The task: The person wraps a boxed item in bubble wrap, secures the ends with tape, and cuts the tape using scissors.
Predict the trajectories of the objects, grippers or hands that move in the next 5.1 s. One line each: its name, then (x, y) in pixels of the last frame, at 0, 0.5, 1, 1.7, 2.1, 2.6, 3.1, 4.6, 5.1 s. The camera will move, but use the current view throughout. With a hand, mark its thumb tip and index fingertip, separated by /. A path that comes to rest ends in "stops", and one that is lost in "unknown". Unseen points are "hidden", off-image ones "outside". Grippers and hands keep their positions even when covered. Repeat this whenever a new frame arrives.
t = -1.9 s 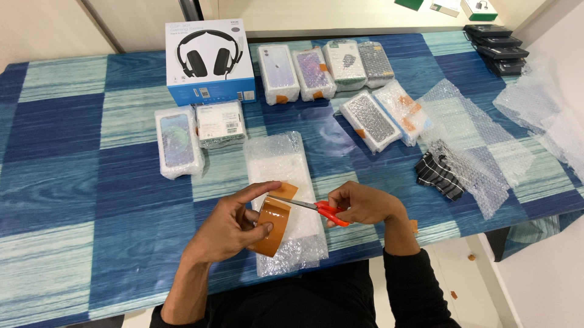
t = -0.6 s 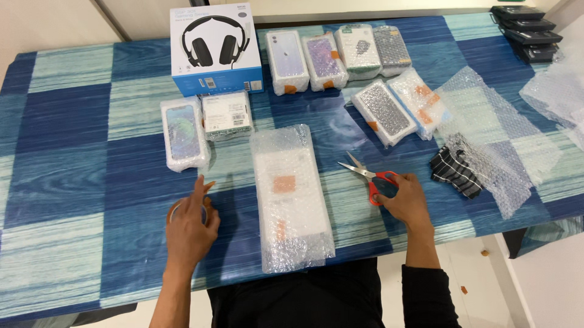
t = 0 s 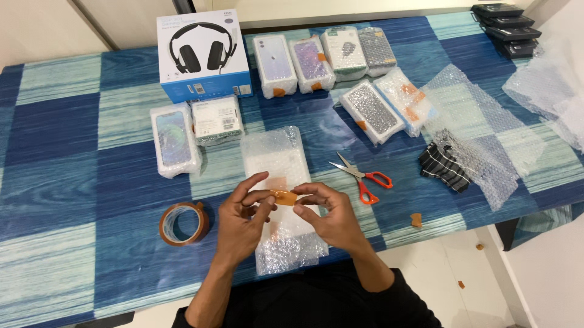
cut piece of brown tape: (285, 198) (294, 197) (330, 153) (311, 149) (318, 147) (308, 143) (304, 136) (292, 131) (305, 131)
left hand: (271, 200)/(265, 172) (284, 199)/(283, 179) (249, 186)/(237, 164) (250, 185)/(243, 166) (278, 185)/(260, 159) (291, 190)/(275, 161) (298, 208)/(306, 179) (283, 189)/(289, 191) (293, 192)/(290, 169)
right hand: (292, 210)/(293, 187) (301, 200)/(304, 199) (324, 174)/(330, 160) (301, 186)/(315, 156) (303, 185)/(324, 154) (296, 185)/(312, 151) (297, 192)/(308, 149) (289, 194)/(291, 141) (306, 167)/(312, 138)

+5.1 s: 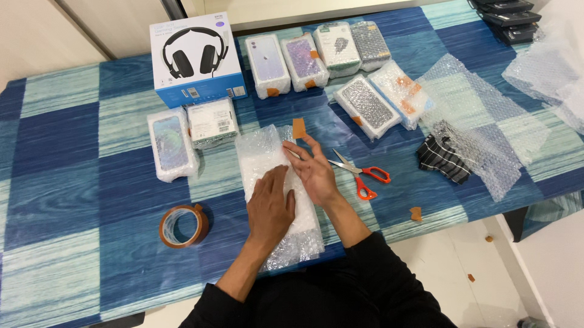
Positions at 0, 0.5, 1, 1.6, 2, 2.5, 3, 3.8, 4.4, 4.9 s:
cut piece of brown tape: (298, 128) (309, 171) (300, 180) (297, 181) (300, 179) (297, 180) (299, 181) (295, 180) hidden hidden
left hand: (288, 190)/(285, 168) (298, 191)/(289, 171) (297, 191)/(290, 176) (297, 191)/(290, 178) (298, 192)/(289, 185) (300, 192)/(293, 178) (316, 208)/(295, 181) (268, 190)/(246, 176) (256, 183)/(268, 189) (249, 195)/(240, 180)
right hand: (301, 165)/(306, 136) (316, 154)/(314, 163) (299, 170)/(302, 181) (289, 174)/(311, 172) (290, 182)/(310, 164) (293, 176)/(305, 174) (309, 174)/(305, 181) (309, 181)/(301, 176) (280, 209)/(283, 176) (286, 193)/(287, 171)

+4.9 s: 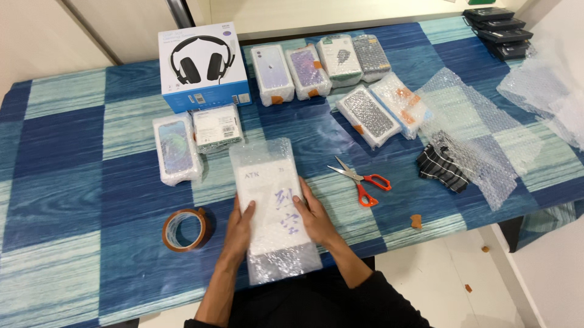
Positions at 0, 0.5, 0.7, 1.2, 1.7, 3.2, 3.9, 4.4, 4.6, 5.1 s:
long white box in bubble wrap: (273, 208) (283, 213) (283, 212) (283, 213) (283, 213) (281, 222) (286, 211) (277, 173) (276, 164) (282, 178)
left hand: (255, 201)/(245, 186) (258, 177)/(248, 163) (255, 172)/(252, 165) (252, 158)/(260, 170) (255, 164)/(262, 157) (262, 174)/(264, 175) (244, 164)/(249, 170) (232, 157)/(247, 170) (232, 166)/(244, 175) (249, 229)/(222, 178)
right hand: (291, 199)/(292, 178) (297, 170)/(293, 154) (296, 166)/(290, 158) (286, 154)/(286, 167) (288, 160)/(287, 155) (291, 174)/(286, 172) (286, 161)/(286, 165) (287, 155)/(287, 154) (308, 168)/(301, 166) (322, 188)/(312, 174)

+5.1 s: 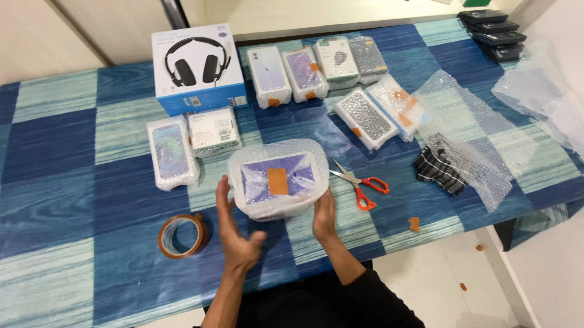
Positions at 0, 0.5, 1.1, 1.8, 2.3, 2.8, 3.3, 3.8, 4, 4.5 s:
left hand: (246, 234)/(218, 181) (272, 193)/(240, 166) (260, 180)/(241, 162) (253, 179)/(239, 162) (253, 178)/(223, 158) (263, 177)/(250, 175) (258, 182)/(210, 163) (254, 177)/(236, 157) (251, 177)/(236, 153) (252, 176)/(250, 155)
right hand: (319, 190)/(309, 176) (283, 190)/(300, 166) (291, 177)/(306, 153) (304, 178)/(307, 154) (283, 182)/(296, 152) (290, 180)/(300, 178) (295, 170)/(318, 144) (302, 166)/(304, 144) (303, 168)/(308, 148) (310, 180)/(315, 159)

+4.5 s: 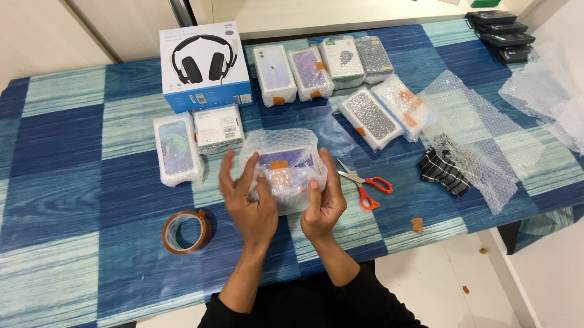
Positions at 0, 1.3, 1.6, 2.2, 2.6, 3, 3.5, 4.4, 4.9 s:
left hand: (257, 173)/(255, 152) (303, 169)/(304, 150) (299, 167)/(303, 147) (252, 179)/(241, 183) (244, 180)/(254, 171) (258, 176)/(244, 135) (260, 176)/(266, 157) (269, 176)/(271, 166) (272, 172)/(265, 165)
right hand: (315, 178)/(320, 158) (312, 175)/(307, 159) (310, 168)/(303, 161) (305, 170)/(303, 164) (307, 166)/(304, 164) (299, 166)/(315, 127) (302, 164)/(291, 151) (305, 168)/(303, 168) (306, 166)/(305, 167)

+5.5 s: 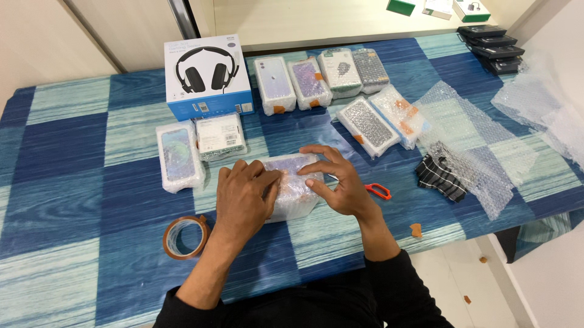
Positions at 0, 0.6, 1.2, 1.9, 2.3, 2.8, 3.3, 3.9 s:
brown tape roll: (187, 237) (187, 237) (189, 233) (261, 263) (276, 265) (286, 268) (289, 272) (295, 273)
left hand: (278, 179)/(278, 180) (243, 160)/(264, 168) (206, 243)/(175, 207) (272, 281)/(270, 232) (287, 268)/(285, 238) (295, 263)/(292, 244) (301, 265)/(301, 241) (303, 261)/(311, 236)
right hand: (307, 182)/(297, 176) (311, 169)/(298, 165) (358, 167)/(342, 120) (276, 247)/(272, 241) (291, 244)/(294, 247) (306, 234)/(305, 236) (310, 238)/(313, 238) (367, 202)/(373, 188)

